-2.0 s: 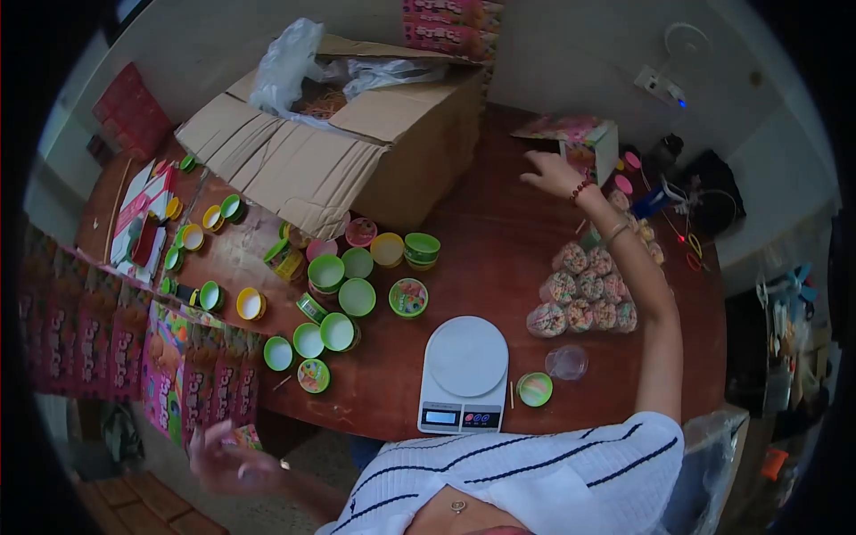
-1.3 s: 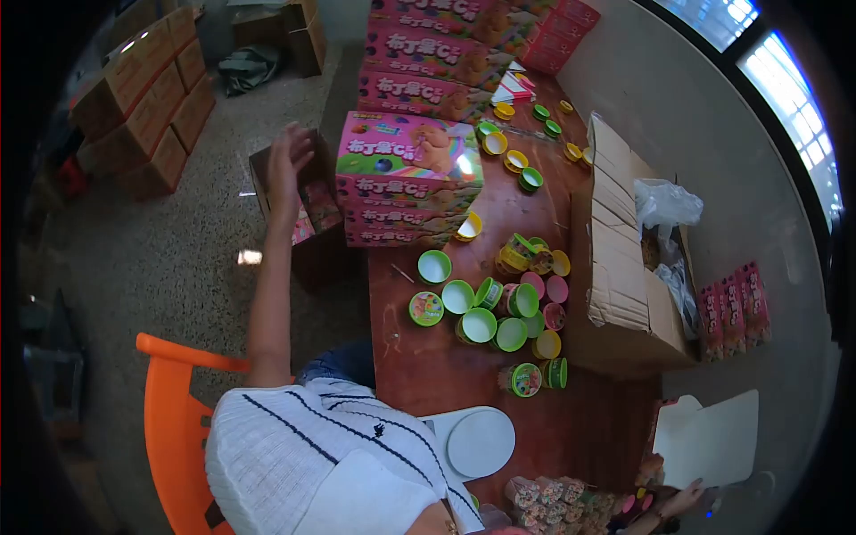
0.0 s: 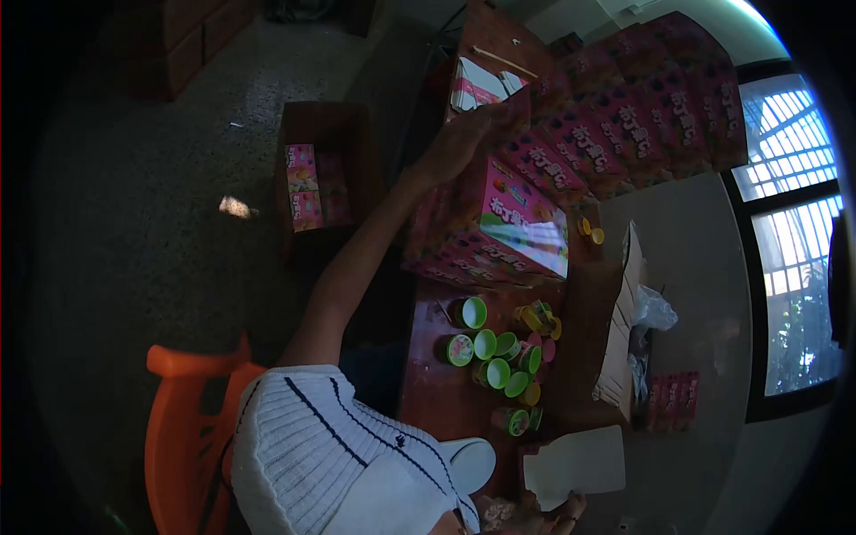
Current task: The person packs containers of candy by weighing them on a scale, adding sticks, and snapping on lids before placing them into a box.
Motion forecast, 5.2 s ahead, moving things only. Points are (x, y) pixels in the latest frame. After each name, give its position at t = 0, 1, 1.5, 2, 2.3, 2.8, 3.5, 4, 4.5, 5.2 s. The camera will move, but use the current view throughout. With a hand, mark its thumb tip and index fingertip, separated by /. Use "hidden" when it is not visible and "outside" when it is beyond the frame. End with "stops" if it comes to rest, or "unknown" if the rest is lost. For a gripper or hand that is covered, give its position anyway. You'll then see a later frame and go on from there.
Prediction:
clear cup of candy sticks: hidden hidden outside outside outside outside (514, 485) stops
green lid: (516, 384) (516, 384) (516, 384) (516, 384) (516, 384) (516, 384) (516, 384) (515, 385) (536, 386) (495, 406)
left hand: (482, 117)/(495, 100) (635, 54)/(632, 35) (656, 418)/(672, 382) (560, 422)/(572, 425) (531, 438)/(540, 441) unknown
right hand: (571, 491)/(573, 488) (546, 495)/(551, 493) (536, 489)/(546, 494) (545, 534)/(553, 534) (513, 529)/(536, 517) outside (480, 486)/(520, 488) (490, 516)/(515, 519) (486, 524)/(500, 523) (429, 508)/(436, 512)

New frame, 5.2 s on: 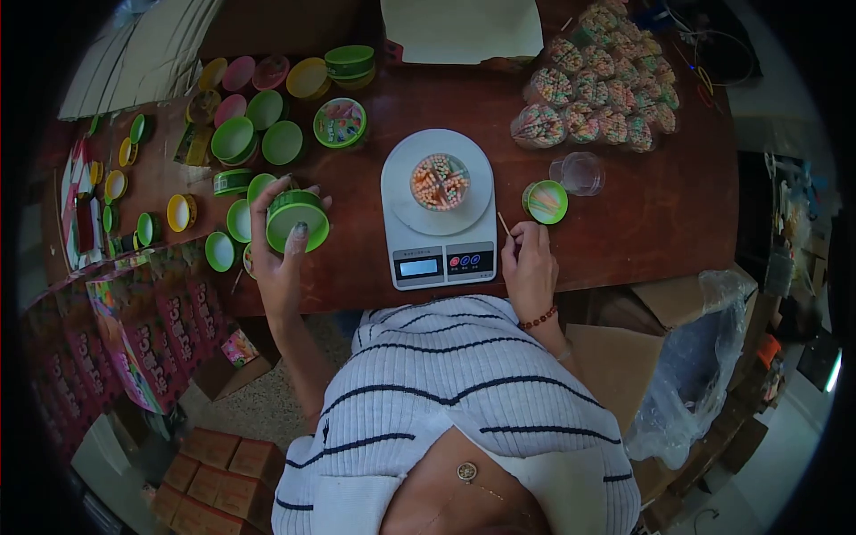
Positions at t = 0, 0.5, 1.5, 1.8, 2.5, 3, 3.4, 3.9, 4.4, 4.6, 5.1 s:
clear cup of candy sticks: (439, 182) (439, 182) (439, 182) (439, 182) (439, 182) (479, 210) (525, 219) (545, 219) (521, 348) (584, 219) (529, 55)
green lid: (297, 222) (291, 224) (284, 229) (301, 215) (317, 202) (448, 199) (486, 211) (517, 214) (561, 339) (595, 215) (524, 21)
single candy stick: (506, 226) (472, 168) hidden hidden hidden hidden hidden hidden hidden hidden hidden
left hand: (301, 221)/(282, 180) (291, 222)/(275, 185) (287, 224)/(271, 189) (304, 209)/(291, 177) (283, 205)/(297, 168) (468, 223)/(462, 154) (506, 220)/(501, 167) (538, 226)/(533, 169) (575, 322)/(601, 302) (613, 251)/(640, 216) (557, 47)/(548, 14)
right hand: (512, 239)/(520, 230) (500, 180)/(502, 169) (528, 203)/(539, 178) (545, 202)/(547, 192) (519, 208)/(539, 169) (451, 237)/(480, 157) (535, 181)/(494, 161) (577, 178)/(515, 157) (493, 262)/(468, 255) (604, 201)/(568, 175) (664, 134)/(686, 125)

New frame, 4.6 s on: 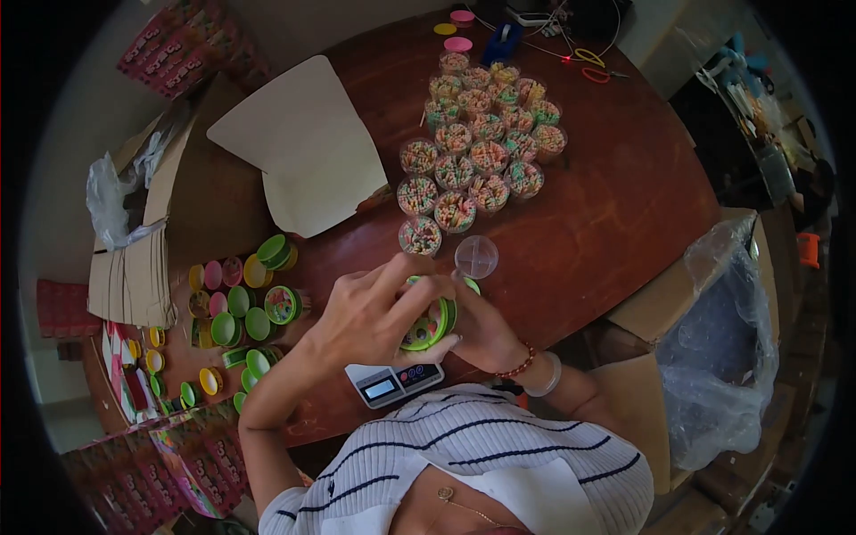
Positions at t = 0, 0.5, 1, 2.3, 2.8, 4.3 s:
clear cup of candy sticks: (441, 318) (360, 201) (364, 150) stops
clear cup of candy sticks: (547, 142) (551, 140) (523, 206) (354, 331) stops
green lid: (427, 320) (335, 182) (359, 135) stops
green lid: (274, 250) (274, 250) (274, 250) (302, 376) (313, 381) (313, 381)
left hand: (453, 342)/(451, 306) (362, 189)/(343, 167) (300, 172)/(291, 151) (309, 395)/(293, 354) (314, 384)/(296, 349) (358, 335)/(355, 318)
right hand: (446, 296)/(409, 292) (544, 161)/(556, 136) (501, 229)/(524, 183) (473, 285)/(473, 263) (460, 300)/(459, 291) (375, 329)/(370, 316)

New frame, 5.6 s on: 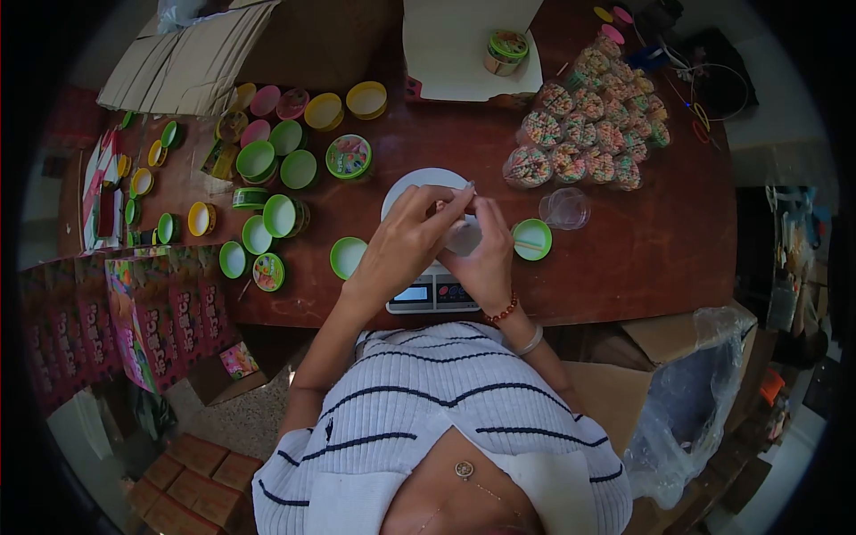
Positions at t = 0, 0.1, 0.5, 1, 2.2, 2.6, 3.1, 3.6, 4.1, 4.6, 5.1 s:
clear cup of candy sticks: (459, 230) (449, 225) (440, 218) (440, 218) (481, 237) (522, 235) (538, 233) (482, 68) (503, 87) stops
clear cup of candy sticks: (625, 171) (625, 171) (625, 171) (625, 171) (625, 171) (625, 171) (625, 171) (627, 174) (489, 211) (441, 210) (441, 210)
green lid: (348, 257) (348, 257) (348, 257) (339, 256) (452, 223) (495, 216) (534, 231) (484, 55) (508, 75) stops
yellow lid: (324, 111) (324, 111) (324, 111) (324, 111) (324, 111) (324, 111) (324, 111) (324, 111) (324, 111) (288, 119) (334, 260)
left hand: (449, 230)/(471, 195) (442, 232)/(466, 189) (310, 241)/(305, 208) (350, 279)/(325, 234) (476, 255)/(470, 195) (508, 237)/(505, 183) (551, 256)/(570, 204) (503, 70)/(486, 38) (381, 87)/(379, 70) (300, 138)/(280, 96) (338, 280)/(342, 237)
right hand: (436, 238)/(458, 195) (431, 243)/(457, 196) (532, 245)/(531, 230) (528, 249)/(529, 231) (505, 212)/(470, 205) (555, 227)/(515, 186) (557, 190)/(522, 186) (618, 181)/(660, 169) (483, 231)/(513, 179) (571, 225)/(592, 202) (534, 258)/(540, 238)

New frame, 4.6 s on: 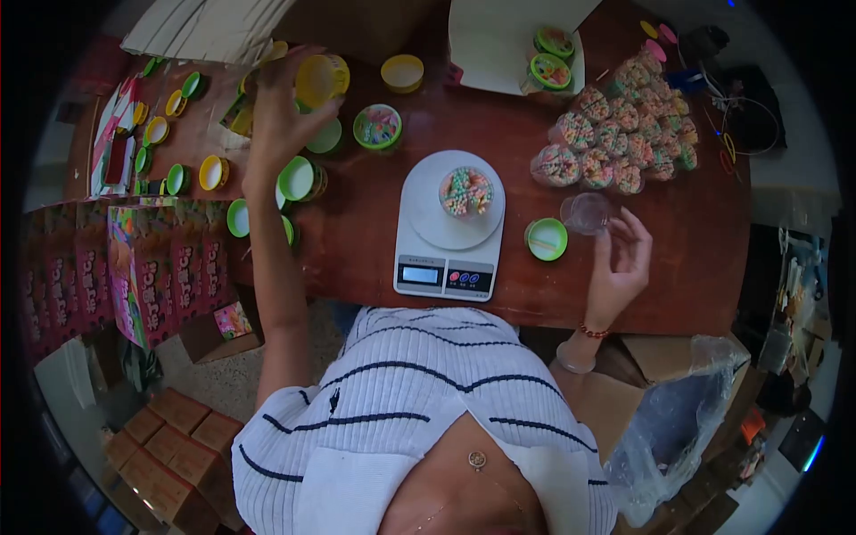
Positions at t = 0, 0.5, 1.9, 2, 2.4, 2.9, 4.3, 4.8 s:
yellow lid: (321, 80) (348, 231) stops
handful of candy sticks: hidden hidden hidden hidden hidden hidden (472, 177) (489, 195)
left hand: (331, 101)/(316, 54) (349, 251)/(360, 208) outside outside outside outside (463, 182)/(472, 171) (467, 201)/(478, 185)
right hand: (594, 231)/(617, 212) (550, 258)/(560, 238) (594, 243)/(601, 235) (595, 244)/(602, 236) (599, 247)/(607, 239) (580, 234)/(586, 225) (510, 208)/(518, 185) (525, 219)/(533, 201)

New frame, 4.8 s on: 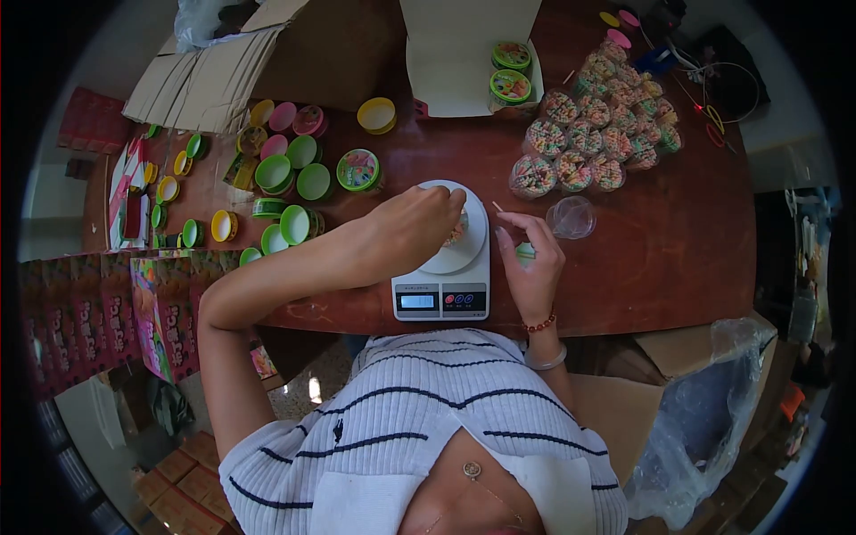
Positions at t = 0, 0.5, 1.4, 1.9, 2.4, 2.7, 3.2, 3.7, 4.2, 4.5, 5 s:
clear cup of candy sticks: (453, 227) (453, 227) (453, 227) (453, 227) (441, 224) (434, 222) stops
handful of candy sticks: (457, 217) (439, 202) (444, 201) (443, 200) (444, 215) (441, 221) hidden hidden hidden hidden hidden
left hand: (438, 225)/(446, 209) (416, 201)/(423, 186) (436, 208)/(438, 185) (429, 203)/(432, 185) (428, 205)/(437, 189) (426, 214)/(442, 192) (479, 252)/(487, 237) (342, 235)/(354, 222) (347, 242)/(354, 237) (348, 242)/(352, 235) (353, 228)/(358, 218)
right hand: (501, 233)/(504, 214) (468, 229)/(466, 209) (484, 229)/(485, 208) (451, 224)/(459, 188) (418, 243)/(446, 183) (459, 241)/(487, 185) (571, 253)/(574, 237) (473, 229)/(464, 214) (442, 236)/(432, 224) (465, 225)/(460, 209) (465, 223)/(458, 207)

